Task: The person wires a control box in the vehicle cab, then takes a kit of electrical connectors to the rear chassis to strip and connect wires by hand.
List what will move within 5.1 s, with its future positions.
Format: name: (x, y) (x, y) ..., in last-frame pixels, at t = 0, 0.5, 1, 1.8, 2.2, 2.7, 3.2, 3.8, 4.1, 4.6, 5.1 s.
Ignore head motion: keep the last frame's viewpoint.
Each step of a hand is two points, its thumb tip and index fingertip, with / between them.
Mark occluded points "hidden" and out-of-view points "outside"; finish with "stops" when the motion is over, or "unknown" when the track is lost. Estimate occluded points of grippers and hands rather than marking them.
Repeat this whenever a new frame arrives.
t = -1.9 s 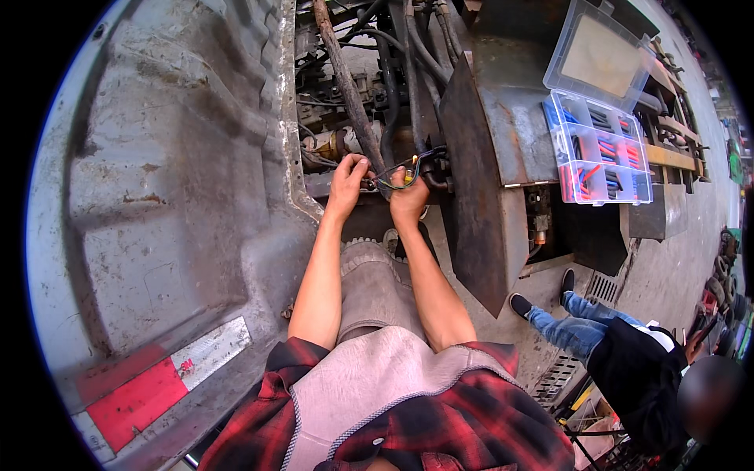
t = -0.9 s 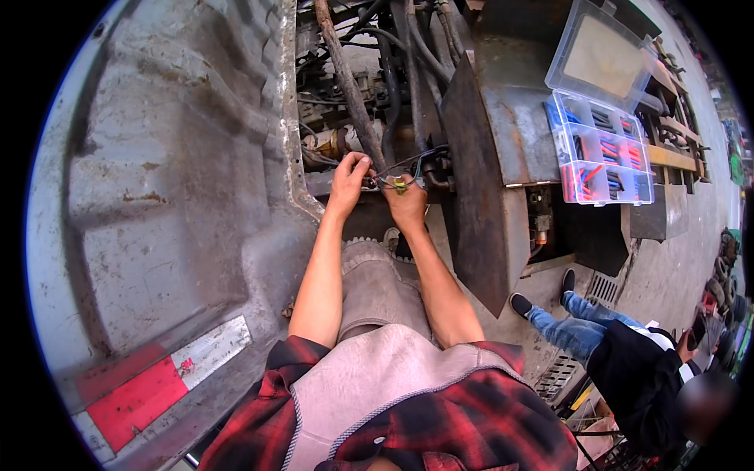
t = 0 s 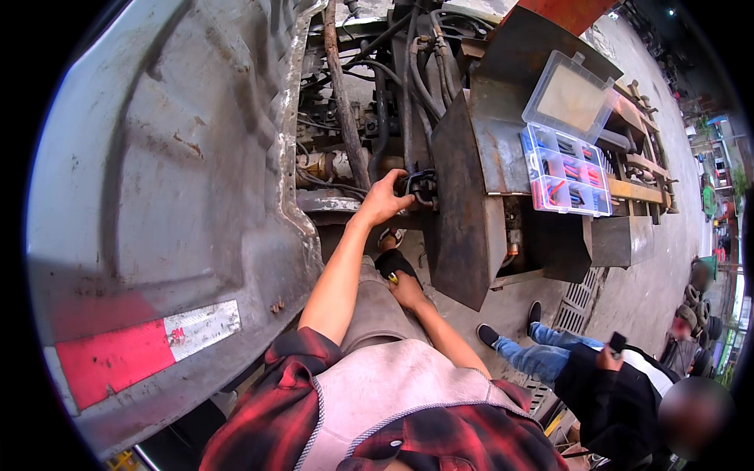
yellow lighter: (392, 278) (397, 284) (402, 286) (401, 269) (404, 213) (409, 213) (408, 217) (410, 218) (407, 216) (397, 206) (411, 202)
left hand: (414, 198)/(405, 172) (399, 178)/(388, 158) (399, 151)/(396, 170) (396, 170)/(398, 189) (401, 181)/(396, 188) (413, 173)/(409, 175) (410, 177)/(412, 166) (411, 168)/(409, 165) (416, 169)/(411, 171) (423, 172)/(411, 172) (422, 176)/(411, 178)
right hand: (389, 282)/(394, 277) (393, 287)/(399, 283) (397, 287)/(403, 283) (390, 265)/(397, 266) (394, 200)/(391, 202) (402, 202)/(403, 202) (402, 205)/(404, 207) (405, 206)/(406, 207) (401, 204)/(402, 206) (391, 196)/(395, 194) (405, 185)/(402, 192)

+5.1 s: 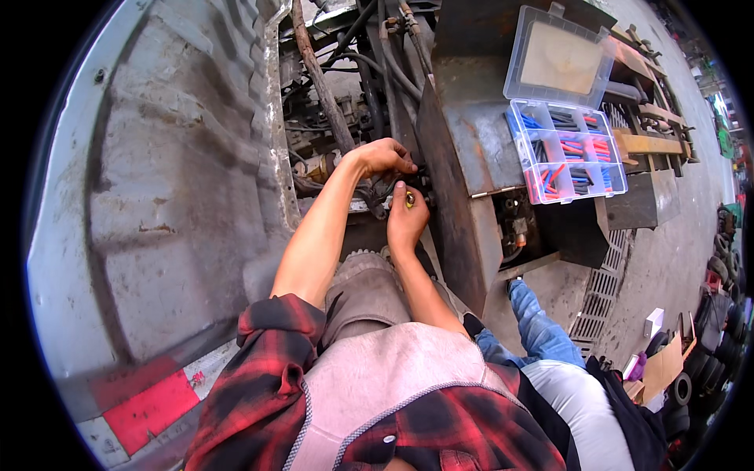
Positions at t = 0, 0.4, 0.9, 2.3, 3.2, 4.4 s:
yellow lighter: (409, 199) (400, 202) (410, 199) (414, 197) (415, 183) (412, 185)
left hand: (416, 170)/(406, 173) (415, 163)/(405, 170) (415, 173)/(409, 172) (405, 181)/(408, 168) (399, 175)/(407, 167) (393, 174)/(402, 166)
right hand: (398, 183)/(399, 189) (388, 188)/(397, 190) (400, 185)/(401, 192) (403, 188)/(400, 191) (406, 169)/(398, 183) (407, 176)/(404, 180)

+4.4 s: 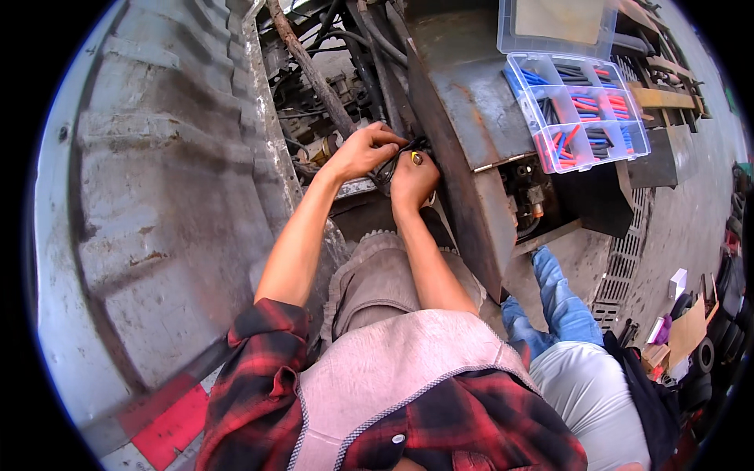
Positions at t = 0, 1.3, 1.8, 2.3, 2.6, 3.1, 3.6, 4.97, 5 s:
yellow lighter: (416, 159) (419, 158) (404, 167) (397, 175) (387, 178) (388, 195) (408, 197) (426, 172) (426, 172)
black wire bundle: (409, 146) (413, 145) (398, 152) (396, 160) (399, 157) (403, 161) (413, 162) (419, 151) (419, 151)
left hand: (394, 151)/(403, 141) (401, 148)/(406, 140) (401, 153)/(411, 151) (399, 153)/(398, 152) (397, 149)/(401, 146) (412, 144)/(401, 155) (419, 145)/(418, 152) stops
right hand: (409, 150)/(406, 156) (407, 140)/(408, 158) (402, 151)/(410, 154) (395, 176)/(410, 160) (389, 179)/(401, 161) (398, 192)/(406, 166) (412, 196)/(415, 177) (413, 157)/(409, 167) (413, 156)/(409, 166)

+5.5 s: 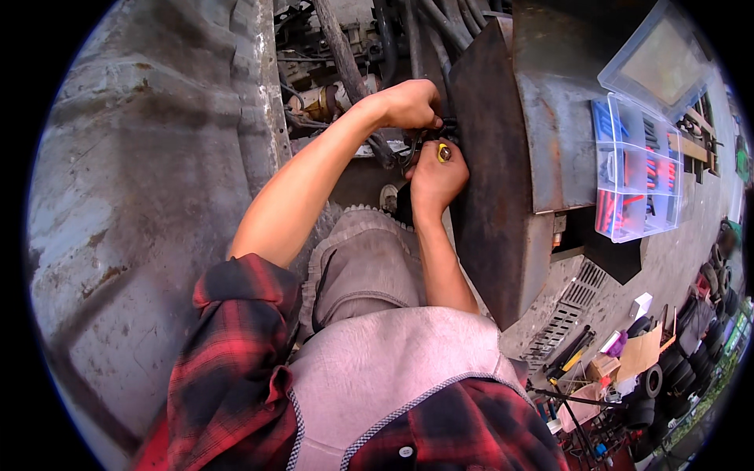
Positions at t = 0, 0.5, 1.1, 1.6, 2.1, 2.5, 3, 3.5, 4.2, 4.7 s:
yellow lighter: (443, 152) (443, 154) (437, 152) (436, 153) (435, 153) (435, 152) (426, 149) (387, 192) hidden hidden
black wire bundle: (435, 133) (433, 132) (434, 128) (432, 127) (431, 128) (433, 128) (422, 128) (402, 130) (405, 129) (408, 127)
left hand: (439, 125)/(434, 122) (433, 129)/(433, 124) (423, 136)/(434, 123) (423, 127)/(434, 117) (427, 127)/(431, 121) (439, 122)/(424, 128) (423, 131)/(427, 124) (419, 130)/(425, 121) (418, 119)/(414, 120) (420, 118)/(414, 121)
right hand: (432, 141)/(429, 139) (432, 144)/(432, 138) (427, 139)/(425, 138) (428, 137)/(428, 134) (425, 138)/(424, 136) (427, 137)/(428, 136) (442, 134)/(447, 138) (374, 196)/(387, 179) (422, 285)/(416, 284) (430, 274)/(430, 263)

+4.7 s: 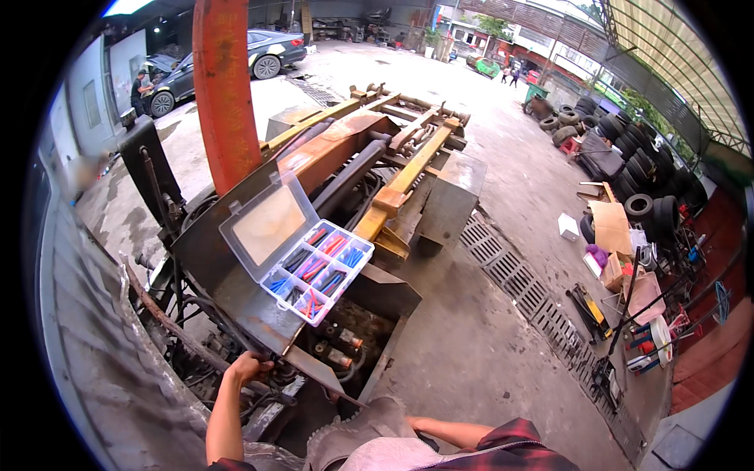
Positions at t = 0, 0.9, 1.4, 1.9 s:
right hand: (390, 431)/(385, 426) (410, 432)/(411, 425) (269, 378)/(280, 368) (272, 380)/(280, 385)

